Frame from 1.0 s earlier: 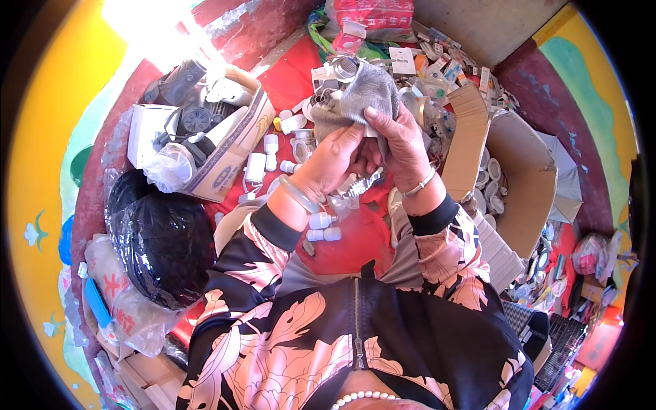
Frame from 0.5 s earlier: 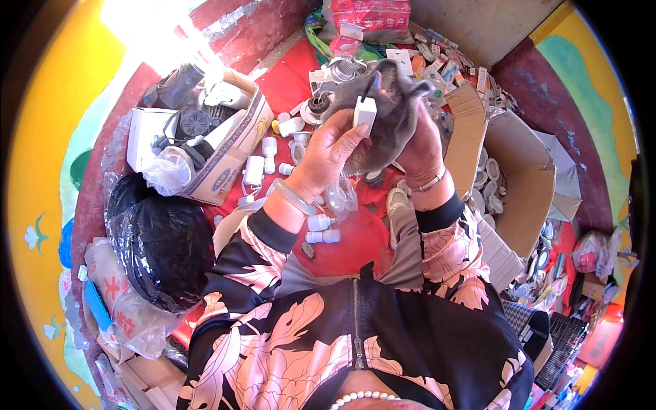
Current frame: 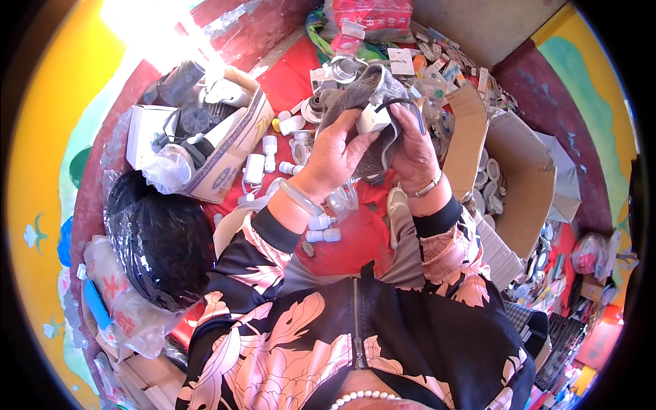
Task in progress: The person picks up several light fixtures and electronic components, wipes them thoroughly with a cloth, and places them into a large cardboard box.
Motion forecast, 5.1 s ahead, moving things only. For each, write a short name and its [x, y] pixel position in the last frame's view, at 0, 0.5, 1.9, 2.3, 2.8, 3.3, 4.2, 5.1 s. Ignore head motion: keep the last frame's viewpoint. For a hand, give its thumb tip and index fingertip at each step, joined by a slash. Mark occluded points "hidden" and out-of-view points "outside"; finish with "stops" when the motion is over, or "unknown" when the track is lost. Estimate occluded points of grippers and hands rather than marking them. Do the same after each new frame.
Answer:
gray cleaning cloth: [367, 94] [370, 110] [391, 108] [392, 109] [336, 124] [349, 121] [397, 100] [377, 114]
round downlight with white driver box and cable: [373, 119] [360, 114] [378, 133] [368, 124] [371, 121] [386, 124] [377, 124] [336, 108]
left hand: [375, 137]/[373, 120] [357, 130]/[356, 109] [376, 132]/[384, 135] [353, 110]/[380, 134] [369, 123]/[380, 128] [386, 136]/[391, 139] [382, 137]/[383, 125] [326, 103]/[338, 101]
right hand: [396, 104]/[379, 102] [390, 106]/[372, 99] [400, 102]/[374, 103] [400, 93]/[379, 91] [383, 102]/[371, 97] [396, 98]/[382, 107] [390, 96]/[383, 98] [378, 107]/[373, 98]

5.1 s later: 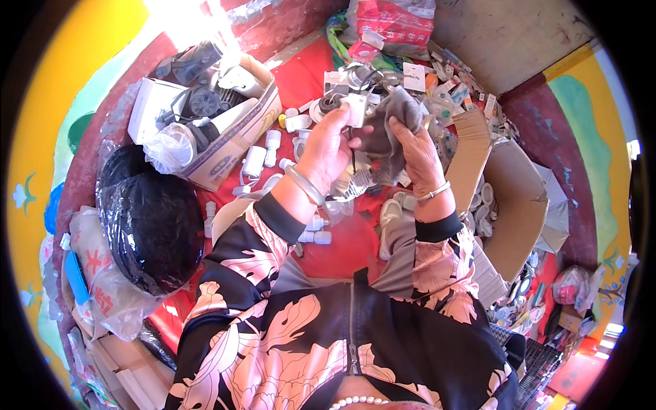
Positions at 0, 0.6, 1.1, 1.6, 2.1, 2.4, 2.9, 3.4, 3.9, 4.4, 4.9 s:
gray cleaning cloth: [392, 125] [375, 128] [374, 140] [375, 126] [351, 133] [364, 132] [365, 127] [355, 134] [369, 131] [381, 143] [393, 128]
round downlight with white driver box and cable: [355, 113] [364, 102] [360, 105] [357, 103] [326, 110] [347, 92] [341, 96] [331, 117] [347, 130] [314, 100] [328, 104]
left hand: [345, 107]/[357, 107] [358, 103]/[361, 98] [362, 102]/[371, 96] [359, 108]/[365, 100] [312, 73]/[325, 65] [346, 91]/[356, 84] [338, 89]/[346, 79] [307, 67]/[320, 64] [339, 88]/[350, 84] [294, 74]/[314, 68] [311, 82]/[334, 78]
right hand: [394, 118]/[390, 109] [370, 129]/[357, 122] [387, 132]/[370, 127] [366, 129]/[351, 127] [337, 148]/[331, 136] [354, 136]/[342, 128] [348, 137]/[339, 122] [343, 148]/[334, 138] [356, 141]/[348, 134] [392, 119]/[386, 114] [430, 108]/[411, 103]

